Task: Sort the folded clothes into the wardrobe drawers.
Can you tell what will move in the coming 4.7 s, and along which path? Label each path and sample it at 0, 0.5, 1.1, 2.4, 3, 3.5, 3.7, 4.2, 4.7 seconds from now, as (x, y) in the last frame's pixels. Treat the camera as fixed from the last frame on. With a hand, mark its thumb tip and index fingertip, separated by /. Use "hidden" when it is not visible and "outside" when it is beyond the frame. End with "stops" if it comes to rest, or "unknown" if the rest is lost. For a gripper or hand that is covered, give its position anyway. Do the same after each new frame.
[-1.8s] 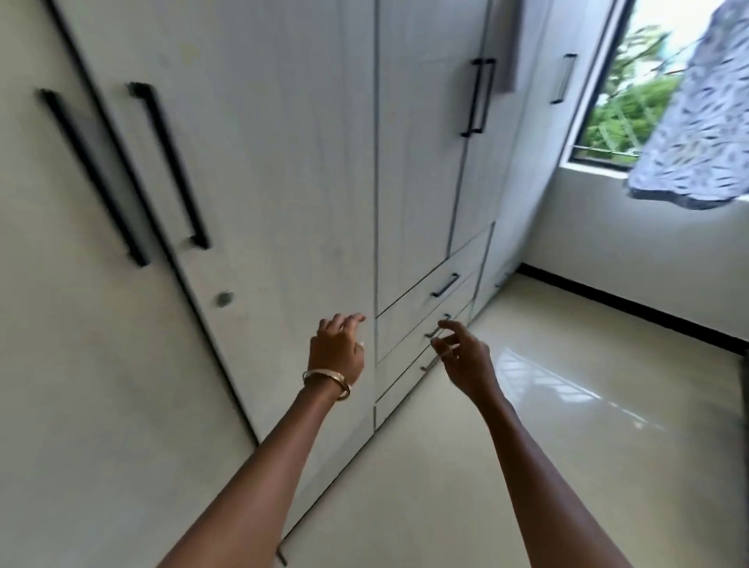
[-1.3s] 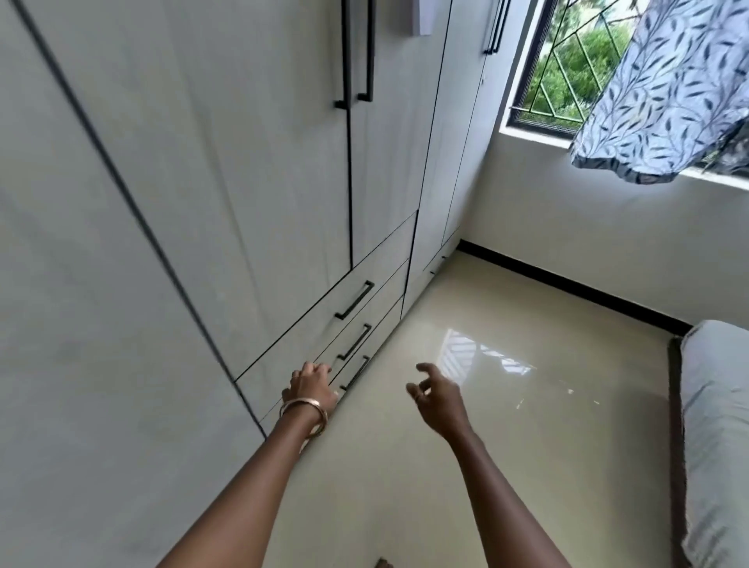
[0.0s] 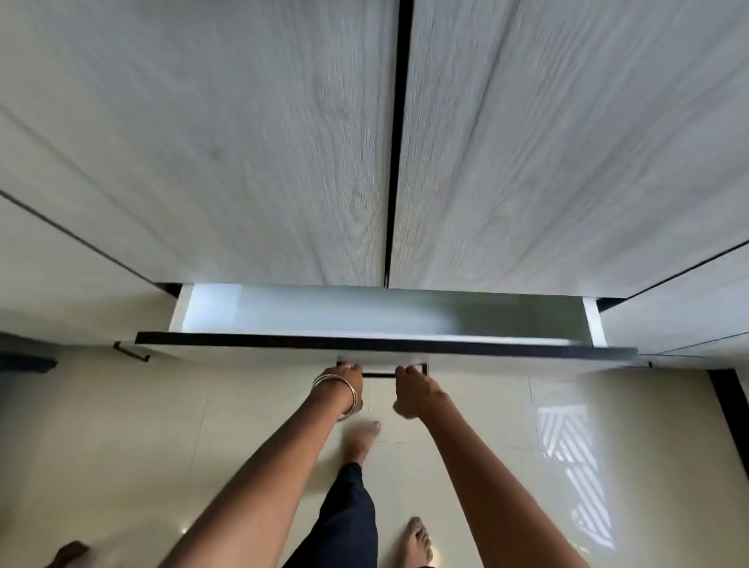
top wardrobe drawer: (386, 330) (385, 402) (377, 445) stops
left hand: (350, 398)/(354, 376) (357, 474)/(353, 478) (338, 537)/(344, 530) outside outside outside outside outside outside
right hand: (400, 398)/(401, 378) (427, 464)/(435, 476) (410, 500)/(409, 513) outside outside outside outside outside outside

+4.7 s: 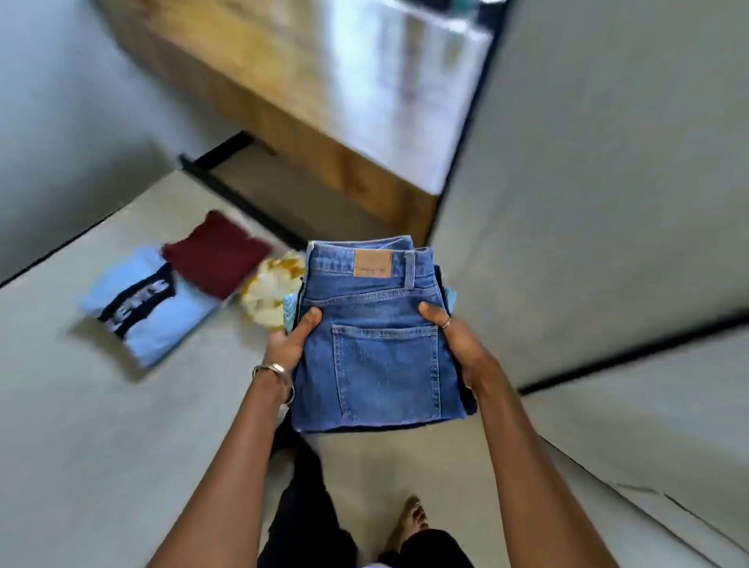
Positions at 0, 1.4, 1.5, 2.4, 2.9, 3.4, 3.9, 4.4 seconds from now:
folded stack topped with blue jeans: (374, 340) outside outside outside outside outside stops
left hand: (342, 309)/(337, 324) outside outside outside outside outside outside outside
right hand: (432, 312)/(424, 318) outside outside outside outside outside outside outside

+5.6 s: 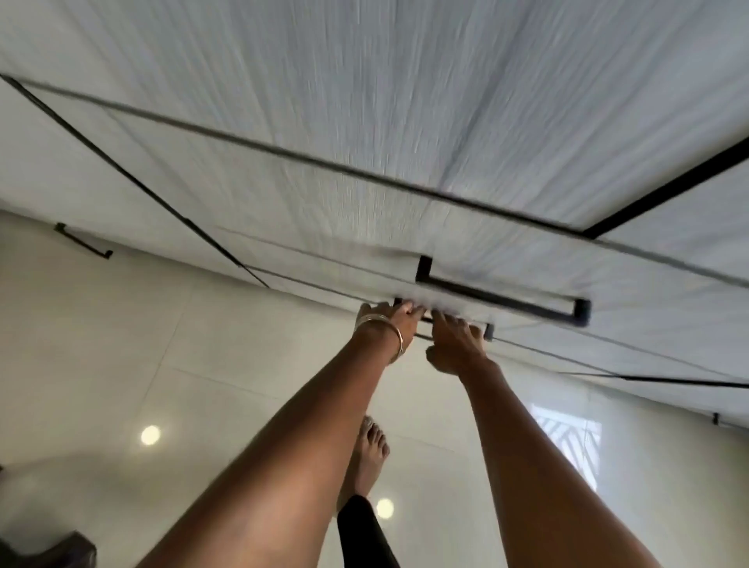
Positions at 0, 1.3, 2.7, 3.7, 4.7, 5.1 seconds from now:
middle wardrobe drawer: (445, 314) (420, 450) hidden hidden hidden hidden
left hand: (393, 332)/(421, 302) outside unknown
right hand: (431, 352)/(438, 310) outside unknown

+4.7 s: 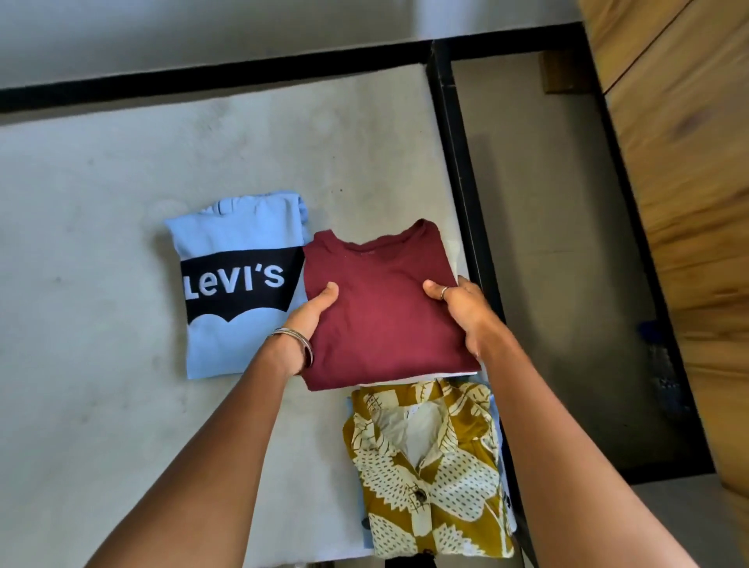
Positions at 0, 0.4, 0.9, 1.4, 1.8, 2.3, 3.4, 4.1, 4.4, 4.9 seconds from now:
folded stack topped with maroon T-shirt: (384, 308) outside hidden hidden hidden hidden outside outside stops
left hand: (340, 282)/(345, 300) (266, 430)/(340, 440) unknown
right hand: (425, 283)/(433, 282) (515, 490)/(523, 458) unknown

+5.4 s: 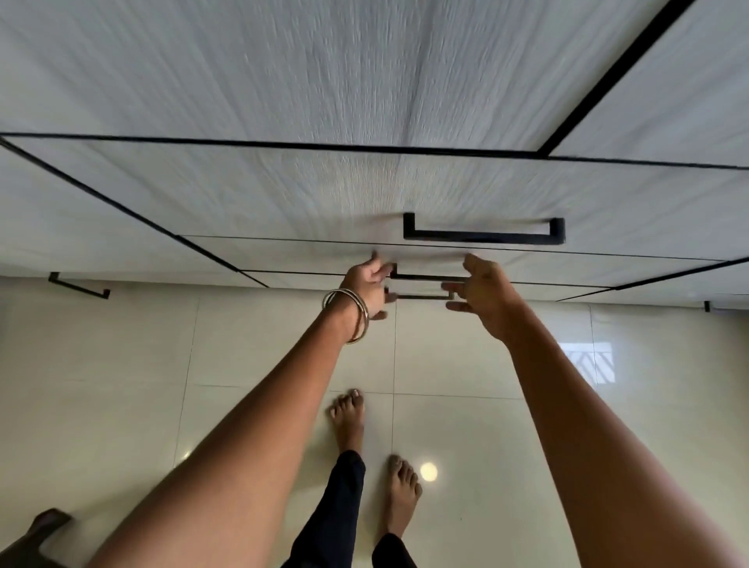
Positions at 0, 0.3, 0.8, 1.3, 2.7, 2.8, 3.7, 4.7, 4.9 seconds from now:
bottom wardrobe drawer: (421, 290) (421, 290) (421, 290) (419, 289) (427, 368) (436, 361) stops
left hand: (381, 288)/(380, 256) (344, 337)/(354, 312) (375, 336)/(388, 297) (380, 326)/(400, 292) (382, 439)/(378, 422) (375, 433)/(373, 415) unknown
right hand: (469, 283)/(453, 264) (450, 345)/(431, 326) (430, 332)/(434, 303) (422, 327)/(424, 294) (427, 447)/(426, 434) (423, 426)/(419, 417) unknown

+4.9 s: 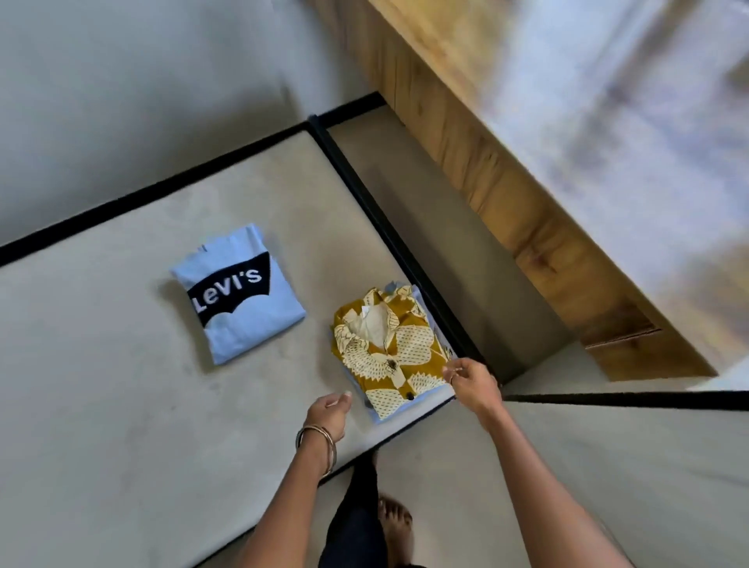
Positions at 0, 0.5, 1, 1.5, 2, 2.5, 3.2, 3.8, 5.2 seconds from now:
folded stack topped with yellow patterned shirt: (390, 350) (386, 355) (410, 365) outside hidden hidden outside outside hidden
left hand: (349, 390)/(341, 396) (378, 362)/(364, 369) (388, 339)/(398, 355) outside unknown
right hand: (441, 366)/(444, 368) (412, 340)/(430, 343) (460, 352)/(467, 352) outside unknown

